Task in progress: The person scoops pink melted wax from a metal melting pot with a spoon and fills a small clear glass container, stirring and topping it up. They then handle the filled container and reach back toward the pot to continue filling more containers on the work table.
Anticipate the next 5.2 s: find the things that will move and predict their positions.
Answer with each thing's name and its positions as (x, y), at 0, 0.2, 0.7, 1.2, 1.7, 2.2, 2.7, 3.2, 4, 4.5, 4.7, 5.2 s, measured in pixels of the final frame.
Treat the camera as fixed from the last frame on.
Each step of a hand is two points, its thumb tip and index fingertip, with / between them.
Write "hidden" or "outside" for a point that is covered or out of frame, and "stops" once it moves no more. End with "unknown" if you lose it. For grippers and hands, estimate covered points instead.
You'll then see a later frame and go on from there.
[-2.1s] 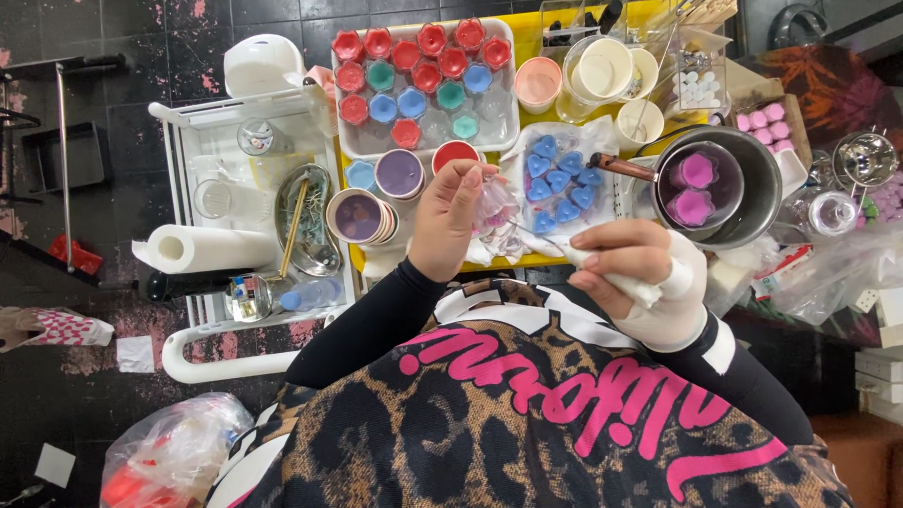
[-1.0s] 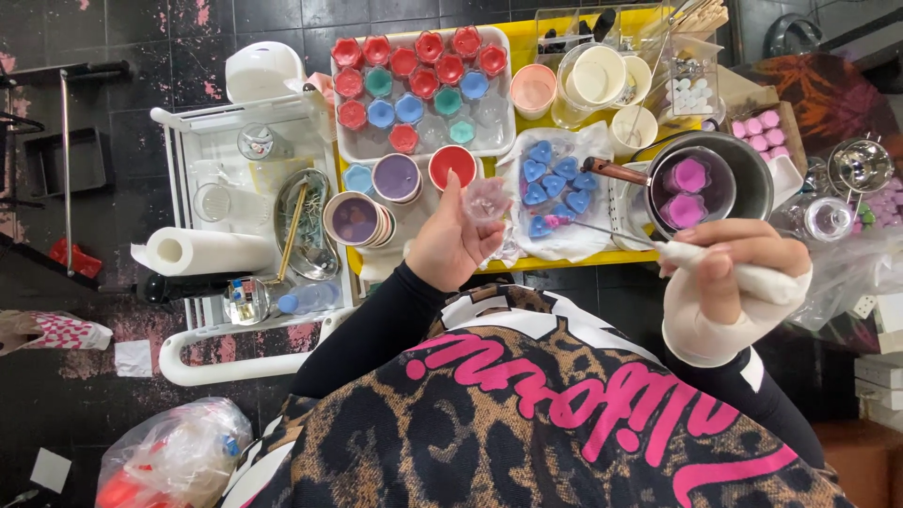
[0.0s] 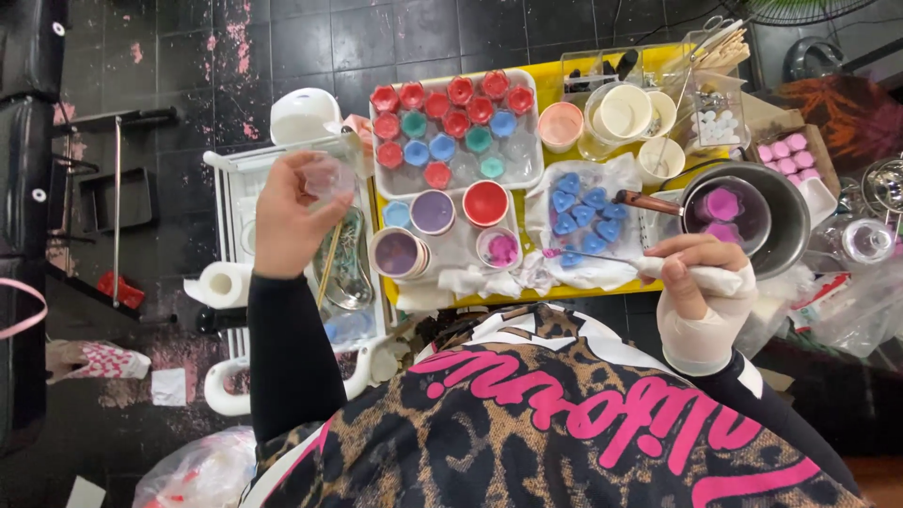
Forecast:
metal spatula with white wrapped handle: (643, 264) (643, 265) (635, 270) (612, 261) (597, 250) (610, 270) (625, 254) (622, 262) (638, 290) (641, 292) (649, 290) (670, 261)
empty clear glass container: (326, 179) (366, 184) (404, 184) stops
paper cup of pink wax scraps: (498, 248) (498, 248) (498, 248) (498, 248) (498, 248) (493, 251) (497, 268) (523, 263) (514, 277) (511, 279) (510, 275) (518, 261)
left hand: (348, 198)/(319, 157) (379, 200)/(368, 167) (404, 205)/(403, 171) (376, 182)/(361, 153) (478, 284)/(460, 253) (507, 274)/(473, 240) (503, 285)/(474, 241) (548, 311)/(514, 220) (538, 314)/(520, 241) (536, 316)/(514, 241) (536, 312)/(513, 237) (536, 292)/(504, 237)
right hand: (672, 266)/(682, 265) (667, 265)/(676, 266) (658, 272)/(665, 271) (631, 263)/(641, 259) (612, 259)/(623, 251) (634, 275)/(661, 260) (669, 263)/(680, 246) (661, 270)/(678, 259) (679, 298)/(700, 295) (686, 302)/(704, 301) (695, 300)/(713, 299) (736, 248)/(721, 249)

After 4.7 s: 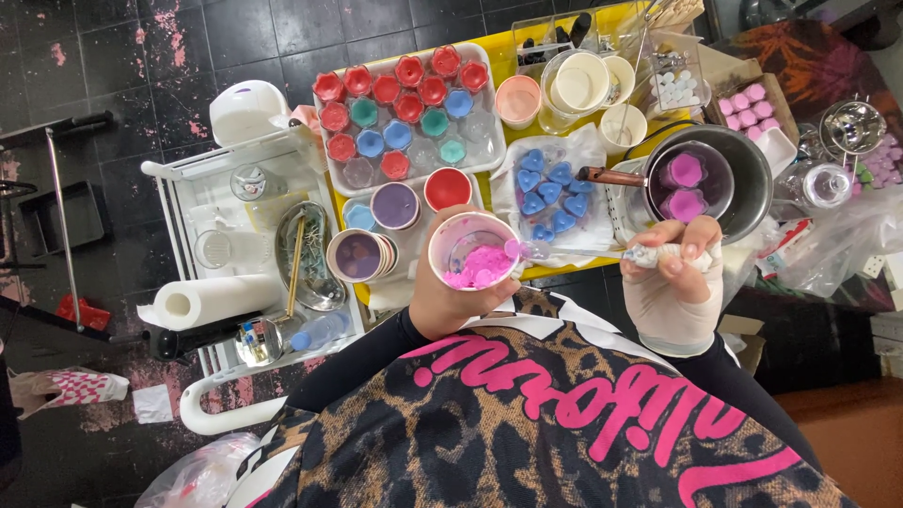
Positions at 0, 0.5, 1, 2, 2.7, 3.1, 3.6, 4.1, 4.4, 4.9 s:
metal spatula with white wrapped handle: (625, 254) (645, 222) (646, 219) (724, 212) (835, 276) (835, 272) (823, 272) (819, 267) (814, 261) (814, 211)
paper cup of pink wax scraps: (474, 254) (486, 237) (458, 231) (466, 225) hidden hidden hidden hidden hidden hidden
small glass container of pink wax: (684, 205) (684, 205) (684, 205) (684, 205) (684, 205) (656, 183) (649, 181) (681, 159) (693, 149) (684, 156)
left hand: (512, 289)/(482, 213) (512, 268)/(474, 214) (472, 250)/(441, 217) (460, 263)/(427, 208) (682, 171)/(698, 174) (663, 160)/(660, 157) (619, 178)/(647, 166) (644, 174)/(684, 147) (655, 169)/(692, 138) (657, 187)/(677, 144)
right hand: (671, 260)/(690, 257) (710, 203)/(696, 205) (714, 200)/(704, 206) (802, 227)/(782, 230) outside/(876, 316) outside/(878, 310) (898, 310)/(868, 310) (893, 304)/(865, 303) (887, 300)/(861, 298) (877, 235)/(861, 234)

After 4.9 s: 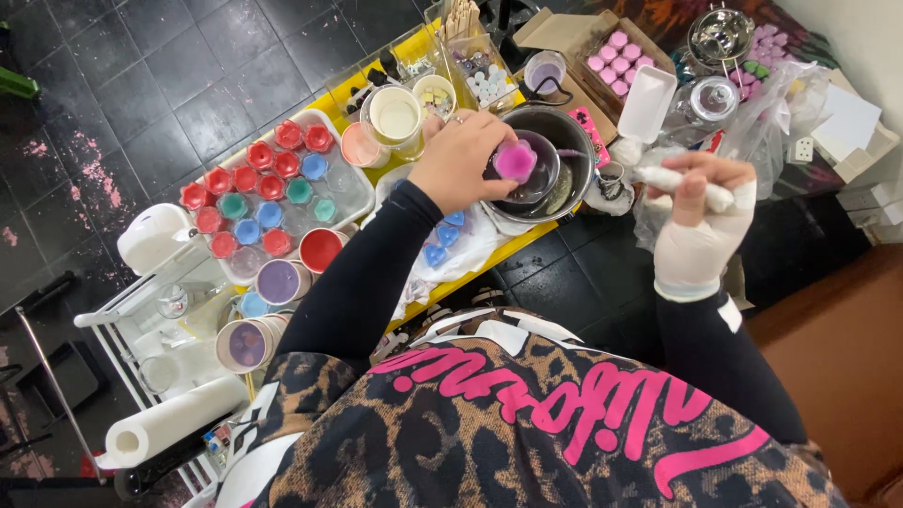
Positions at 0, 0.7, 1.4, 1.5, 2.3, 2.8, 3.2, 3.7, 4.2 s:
metal spatula with white wrapped handle: (642, 174) (653, 162) (611, 175) (611, 178) (616, 194) (626, 198) (618, 198) (619, 201) (633, 209)
small glass container of pink wax: (514, 161) (497, 166) (466, 175) (455, 183) (428, 255) (426, 273) stops
small glass container of pink wax: (518, 160) (518, 160) (507, 163) (507, 161) (521, 164) (522, 167) (519, 168) (525, 170) (533, 182)
left hand: (511, 192)/(509, 148) (500, 195)/(490, 153) (480, 204)/(459, 164) (471, 205)/(448, 169) (438, 279)/(420, 236) (434, 298)/(418, 256) stops
right hand: (695, 183)/(696, 179) (633, 141)/(650, 145) (497, 176)/(536, 167) (498, 174)/(538, 167) (513, 183)/(551, 173) (512, 187)/(562, 173) (517, 187)/(554, 173) (520, 182)/(556, 173) (525, 198)/(563, 188)

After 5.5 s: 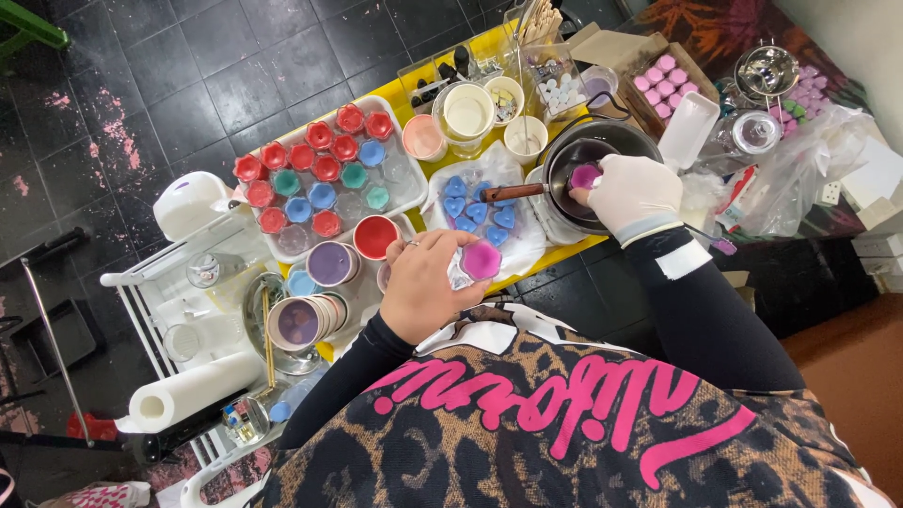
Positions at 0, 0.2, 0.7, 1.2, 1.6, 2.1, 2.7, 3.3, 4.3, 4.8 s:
metal spatula with white wrapped handle: (677, 222) (678, 221) (695, 147) (641, 266) (515, 316) (523, 269) (512, 300) (521, 316) (489, 344) (484, 357)
small glass container of pink wax: (480, 260) (481, 261) (484, 267) (468, 279) (443, 291) (431, 287) (424, 308) (442, 321) (444, 328) (446, 329)
small glass container of pink wax: (586, 178) (584, 179) (577, 195) stops
left hand: (485, 284)/(473, 243) (485, 287)/(472, 245) (490, 293)/(479, 245) (492, 304)/(472, 252) (475, 307)/(448, 269) (467, 307)/(451, 268) (460, 339)/(442, 288) (471, 352)/(459, 307) stops
right hand: (570, 196)/(605, 184) (570, 195)/(607, 186) (668, 154)/(697, 134) (706, 317)/(722, 263) (571, 367)/(565, 310) (576, 267)/(580, 226) (540, 317)/(577, 279) (549, 324)/(579, 302) (499, 358)/(526, 340) (493, 370)/(520, 361)

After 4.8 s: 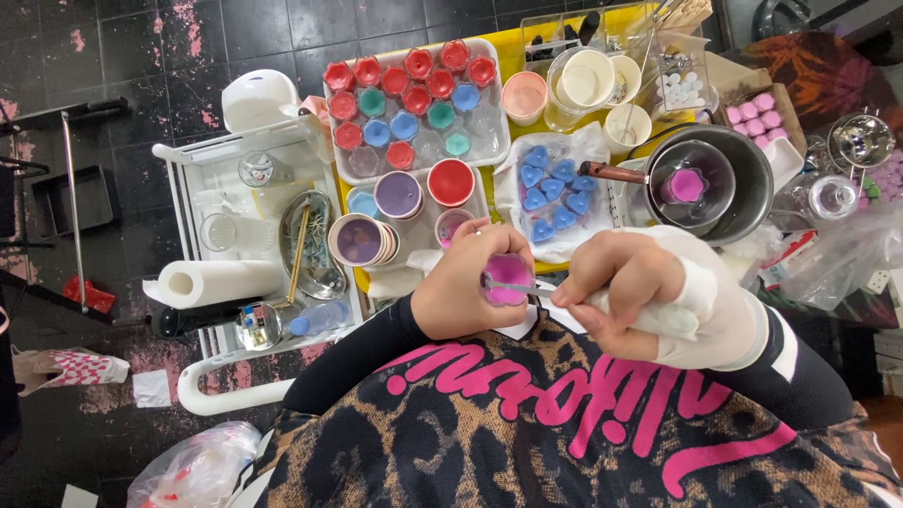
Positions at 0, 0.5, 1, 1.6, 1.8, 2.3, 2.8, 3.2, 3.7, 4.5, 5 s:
metal spatula with white wrapped handle: (578, 299) (600, 269) (585, 302) (559, 320) (555, 309) (551, 298) (564, 293) (563, 282) (551, 286) (545, 284) (574, 266)
small glass container of pink wax: (506, 279) (507, 274) (508, 257) (504, 264) (510, 273) (504, 271) (504, 274) (501, 271) (500, 275) (505, 273) (505, 268)
left hand: (523, 304)/(524, 260) (528, 302)/(526, 257) (532, 283)/(524, 240) (530, 293)/(521, 251) (529, 299)/(526, 260) (524, 295)/(520, 255) (523, 293)/(522, 255) (522, 294)/(518, 258) (528, 295)/(518, 262) (524, 295)/(520, 259) (528, 290)/(523, 252)
right hand: (579, 317)/(624, 309) (607, 267)/(652, 268) (589, 327)/(637, 327) (550, 349)/(593, 361) (548, 337)/(590, 346) (546, 323)/(590, 330) (560, 310)/(598, 311) (559, 290)/(599, 291) (545, 290)/(583, 291) (544, 293)/(575, 298) (572, 253)/(604, 259)

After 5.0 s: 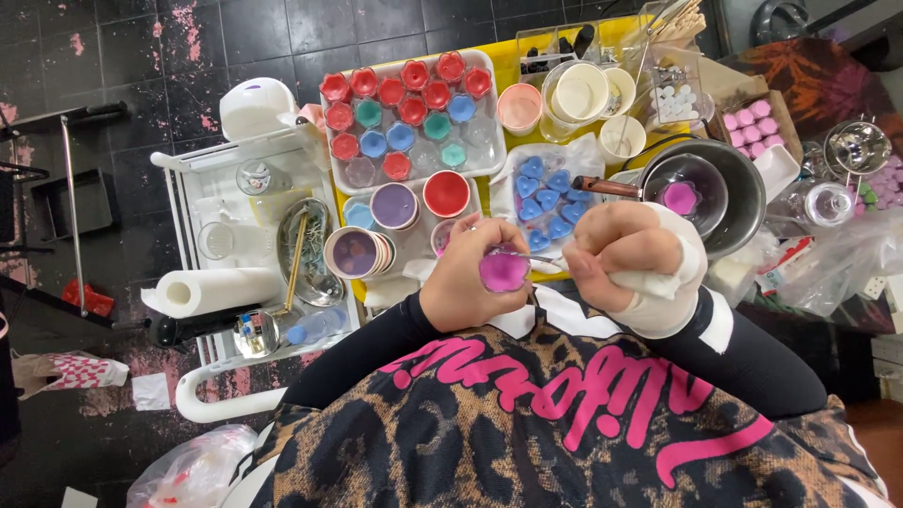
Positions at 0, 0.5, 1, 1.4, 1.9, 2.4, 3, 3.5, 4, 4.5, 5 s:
metal spatula with white wrapped handle: (571, 267) (607, 252) (728, 212) (743, 226) (623, 316) (588, 306) (589, 304) (588, 280) (576, 268) (597, 294) (584, 281)
small glass container of pink wax: (504, 268) (507, 236) (480, 226) (509, 221) (536, 233) (536, 242) (529, 251) (524, 247) (536, 268) (527, 263) (527, 263)
left hand: (527, 291)/(521, 253) (546, 268)/(522, 217) (469, 281)/(503, 218) (525, 290)/(533, 206) (566, 263)/(560, 224) (567, 257)/(555, 224) (559, 266)/(548, 231) (553, 270)/(545, 236) (569, 289)/(562, 251) (555, 282)/(551, 235) (559, 288)/(555, 242)
right hand: (569, 254)/(601, 260) (625, 266)/(658, 261) (839, 231)/(822, 207) outside/(842, 244) (620, 417)/(662, 367) (557, 371)/(606, 364) (583, 356)/(627, 355) (584, 322)/(616, 320) (539, 309)/(586, 313) (613, 327)/(643, 326) (596, 312)/(622, 307)

